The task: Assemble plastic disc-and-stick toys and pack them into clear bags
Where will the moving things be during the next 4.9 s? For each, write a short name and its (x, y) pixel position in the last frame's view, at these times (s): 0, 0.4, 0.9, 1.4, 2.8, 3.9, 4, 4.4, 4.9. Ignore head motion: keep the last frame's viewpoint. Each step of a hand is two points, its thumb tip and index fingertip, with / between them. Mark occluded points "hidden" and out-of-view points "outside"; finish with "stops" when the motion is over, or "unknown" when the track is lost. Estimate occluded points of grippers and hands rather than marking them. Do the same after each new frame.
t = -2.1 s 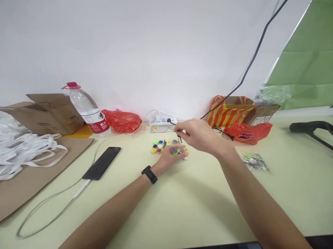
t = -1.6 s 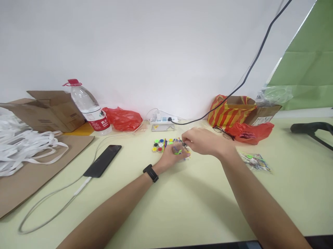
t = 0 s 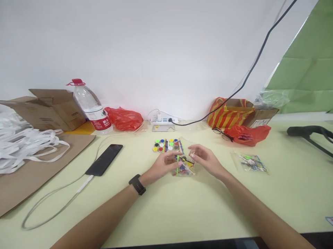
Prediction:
clear bag of colorful toys: (185, 167) (183, 172) (179, 175) (177, 178) (182, 179) (185, 182) (186, 182) (185, 181) (184, 177)
left hand: (183, 163)/(184, 155) (182, 161)/(183, 157) (179, 156)/(179, 156) (181, 158)/(181, 159) (176, 157)/(175, 156) (180, 161)/(177, 162) (180, 161)/(177, 162) (178, 161)/(177, 159) (174, 157)/(177, 156)
right hand: (191, 155)/(190, 151) (185, 158)/(184, 154) (187, 167)/(184, 156) (187, 160)/(187, 163) (193, 157)/(189, 161) (189, 157)/(188, 160) (188, 158)/(187, 160) (189, 159)/(187, 158) (194, 159)/(189, 157)

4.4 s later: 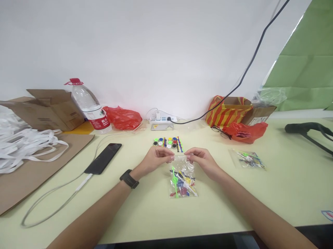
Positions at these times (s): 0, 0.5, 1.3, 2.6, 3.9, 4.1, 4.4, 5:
clear bag of colorful toys: (183, 178) (181, 174) (183, 179) (179, 174) (181, 177) (180, 174) stops
right hand: (186, 156)/(185, 155) (191, 156)/(186, 155) (181, 160)/(182, 163) (191, 157)/(188, 154) (184, 157)/(185, 162) (186, 156)/(185, 158) (189, 155)/(186, 154) (187, 155)/(186, 151)

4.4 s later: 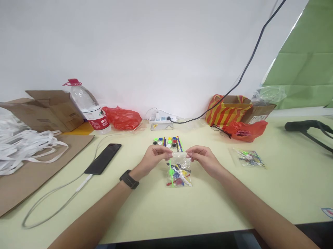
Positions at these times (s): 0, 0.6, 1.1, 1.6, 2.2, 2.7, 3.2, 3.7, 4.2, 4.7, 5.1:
clear bag of colorful toys: (179, 171) (181, 172) (182, 176) (180, 171) (182, 174) (188, 169) (207, 158) (226, 146) stops
bunch of colored plastic sticks: (179, 144) (179, 144) (179, 144) (179, 144) (179, 144) (179, 144) (179, 144) (179, 144) (180, 146) (183, 149) (186, 152)
left hand: (174, 155)/(173, 154) (175, 156)/(176, 154) (178, 160)/(177, 159) (174, 158)/(173, 157) (178, 159)/(177, 155) (174, 156)/(169, 162) (170, 168)/(163, 165) (165, 157)/(169, 156) (179, 150)/(178, 138) (182, 148)/(179, 138) (183, 151)/(184, 143)
right hand: (189, 154)/(186, 153) (187, 155)/(186, 150) (184, 158)/(187, 162) (187, 156)/(186, 156) (182, 160)/(182, 162) (190, 152)/(191, 156) (214, 148)/(214, 151) (206, 147)/(206, 145) (180, 154)/(177, 139) (181, 152)/(178, 142) (183, 157)/(182, 144)

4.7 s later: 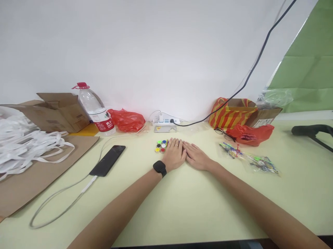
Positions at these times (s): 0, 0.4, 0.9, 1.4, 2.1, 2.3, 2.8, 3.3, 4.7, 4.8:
yellow plastic disc: hidden hidden (186, 142) (188, 149) (192, 159) (193, 158) (192, 157) stops
green plastic disc: (174, 141) (174, 141) (174, 141) (174, 141) (174, 141) (174, 141) (174, 141) (174, 141) (177, 164) (177, 165)
blue plastic disc: (179, 142) (179, 142) (179, 142) (179, 142) (179, 142) (179, 142) (179, 142) (179, 142) (183, 166) (183, 166)
red plastic disc: hidden hidden (184, 150) (193, 168) (188, 171) stops
yellow plastic stick: hidden hidden (190, 154) (196, 160) (208, 175) (208, 175) (208, 175) (208, 175) hidden hidden
bunch of colored plastic sticks: (187, 152) (190, 155) (192, 155) (205, 166) (211, 180) stops
left hand: (186, 151)/(183, 141) (187, 153)/(188, 146) (186, 153)/(189, 149) (198, 173)/(200, 168) (184, 163)/(187, 160) (171, 146)/(177, 152) (165, 142)/(168, 157) (159, 140)/(171, 156) (182, 170)/(188, 166) (182, 170)/(188, 166)
right hand: (185, 155)/(182, 144) (187, 160)/(186, 146) (187, 161)/(187, 145) (188, 149)/(183, 143) (191, 164)/(185, 158) (192, 163)/(187, 157) (169, 212)/(160, 188) (165, 232)/(157, 184) (188, 163)/(184, 161) (189, 162)/(185, 159)

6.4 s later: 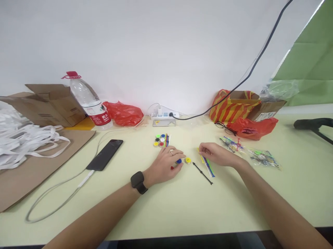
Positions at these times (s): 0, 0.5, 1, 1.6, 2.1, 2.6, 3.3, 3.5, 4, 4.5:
yellow plastic disc: (188, 160) (188, 160) (188, 160) (188, 160) (188, 160) (188, 160) (188, 160) (188, 160) (188, 160) (184, 170)
green plastic disc: hidden hidden (186, 160) (192, 154) stops
blue plastic disc: (178, 161) (180, 162) (187, 166) stops
black plastic disc: hidden hidden (181, 162) (180, 158) (174, 158) (174, 158) hidden hidden hidden hidden
yellow plastic stick: (203, 160) (198, 157) (191, 154) (186, 149) (188, 155) (186, 163) (188, 162) (187, 160) (181, 158) (180, 170)
left hand: (181, 164)/(187, 159) (182, 166)/(181, 164) (184, 166)/(188, 161) (183, 164)/(184, 161) (176, 159)/(179, 159) (175, 161)/(182, 153) (174, 158)/(183, 150) (182, 166)/(188, 151) (178, 160)/(184, 156) (183, 173)/(184, 171)
right hand: (201, 154)/(203, 157) (195, 153)/(198, 156) (193, 159)/(190, 160) (186, 156)/(189, 158) (188, 157)/(191, 158) (185, 166)/(189, 167) (185, 168)/(188, 166) (187, 163)/(185, 163) (185, 160)/(183, 160) (186, 169)/(185, 165)

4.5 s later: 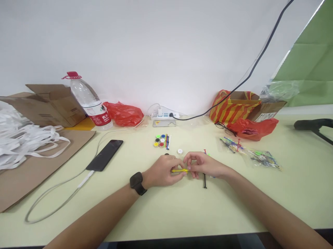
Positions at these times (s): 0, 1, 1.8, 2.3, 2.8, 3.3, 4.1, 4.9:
yellow plastic disc: (185, 170) (182, 163) (181, 162) (180, 163) (181, 163) stops
yellow plastic stick: (180, 170) (179, 163) (178, 162) (177, 163) (179, 164) (183, 164) (183, 164) (185, 168)
left hand: (184, 173)/(184, 172) (182, 165)/(186, 165) (183, 164)/(185, 165) (182, 164)/(183, 168) (182, 165)/(182, 159) (173, 149)/(173, 152) (172, 157)/(184, 154) (178, 165)/(185, 162)
right hand: (186, 169)/(185, 165) (184, 161)/(184, 160) (182, 162)/(184, 161) (183, 162)/(184, 162) (186, 159)/(186, 160) (197, 143)/(196, 154) (207, 151)/(207, 153) (215, 151)/(214, 154)

